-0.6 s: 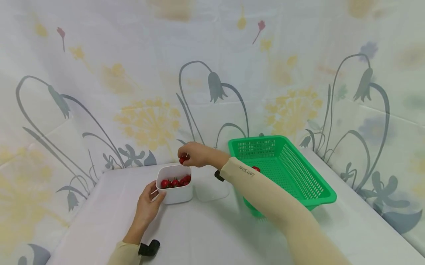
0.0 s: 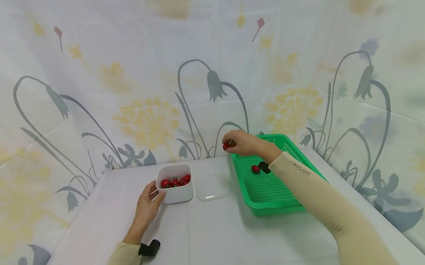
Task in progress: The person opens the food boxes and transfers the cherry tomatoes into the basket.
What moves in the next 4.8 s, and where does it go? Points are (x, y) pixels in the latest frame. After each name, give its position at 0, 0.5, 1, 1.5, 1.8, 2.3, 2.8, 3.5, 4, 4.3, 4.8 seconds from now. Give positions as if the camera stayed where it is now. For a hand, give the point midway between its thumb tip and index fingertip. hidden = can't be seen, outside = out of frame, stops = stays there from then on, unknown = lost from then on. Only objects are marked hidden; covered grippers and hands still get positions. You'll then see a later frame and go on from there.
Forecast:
red cherry tomato: (226, 146) (249, 151) (254, 162) (252, 170) (252, 174) stops
right hand: (226, 149) (248, 154) (254, 164) (255, 167) (255, 166) (250, 151) (224, 152) (185, 164) (175, 173) (175, 176) (172, 182)

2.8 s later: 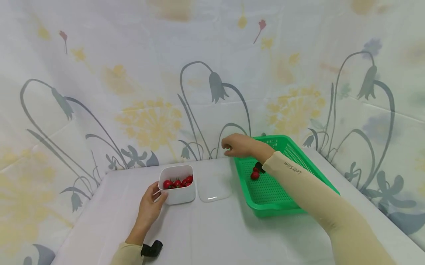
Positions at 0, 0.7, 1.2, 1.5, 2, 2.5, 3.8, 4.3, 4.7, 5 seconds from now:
red cherry tomato: hidden hidden hidden (167, 184) (167, 184) (166, 183) (171, 174) (198, 159) (229, 154) (249, 155)
right hand: (226, 153) (187, 165) (177, 174) (177, 177) (174, 183) (168, 186) (174, 174) (200, 161) (231, 156) (250, 157)

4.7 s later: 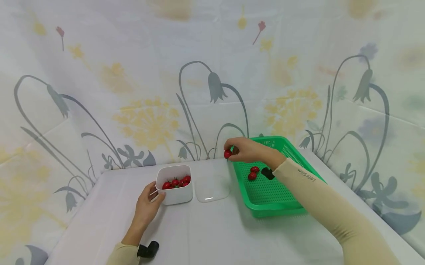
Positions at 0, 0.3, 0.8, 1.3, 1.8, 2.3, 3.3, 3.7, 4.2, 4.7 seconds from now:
red cherry tomato: (227, 154) (247, 156) (260, 161) (264, 165) (265, 166) (265, 169) (261, 172) stops
right hand: (229, 156) (248, 157) (259, 162) (264, 165) (265, 166) (265, 170) (226, 151) (196, 163) (176, 173) (171, 177)

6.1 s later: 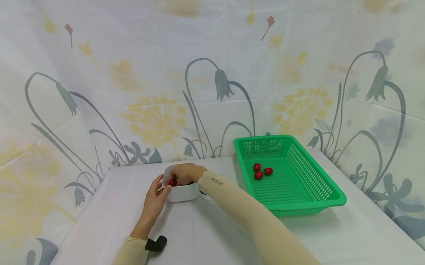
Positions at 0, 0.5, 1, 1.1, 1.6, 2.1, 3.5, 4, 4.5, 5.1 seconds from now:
red cherry tomato: hidden hidden hidden hidden (180, 179) (179, 174) (249, 154) (253, 160) (253, 168) (251, 171)
right hand: (179, 184) (182, 183) (186, 181) (186, 182) (184, 180) (182, 176) (248, 157) (253, 162) (253, 168) (252, 161)

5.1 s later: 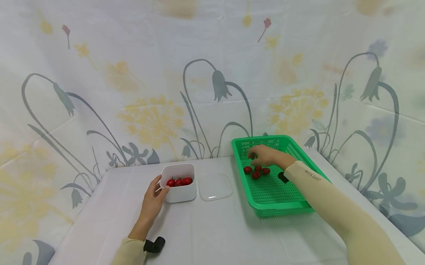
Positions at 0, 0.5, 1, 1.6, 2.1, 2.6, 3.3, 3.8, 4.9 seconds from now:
red cherry tomato: hidden hidden hidden hidden hidden hidden (179, 179) (179, 172) (224, 148)
right hand: (250, 161) (235, 151) (210, 157) (183, 172) (184, 182) (186, 183) (183, 181) (181, 175) (225, 150)

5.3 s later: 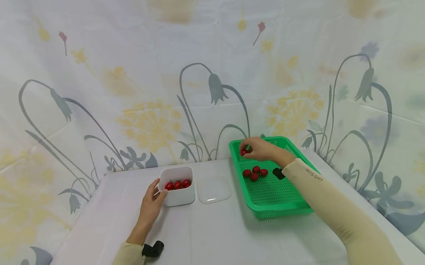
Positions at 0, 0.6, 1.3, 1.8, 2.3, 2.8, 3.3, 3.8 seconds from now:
red cherry tomato: (244, 152) (255, 162) (265, 180) (281, 179) stops
right hand: (243, 154) (256, 168) (258, 173) (251, 165) (233, 155) (206, 158) (182, 168) (173, 177)

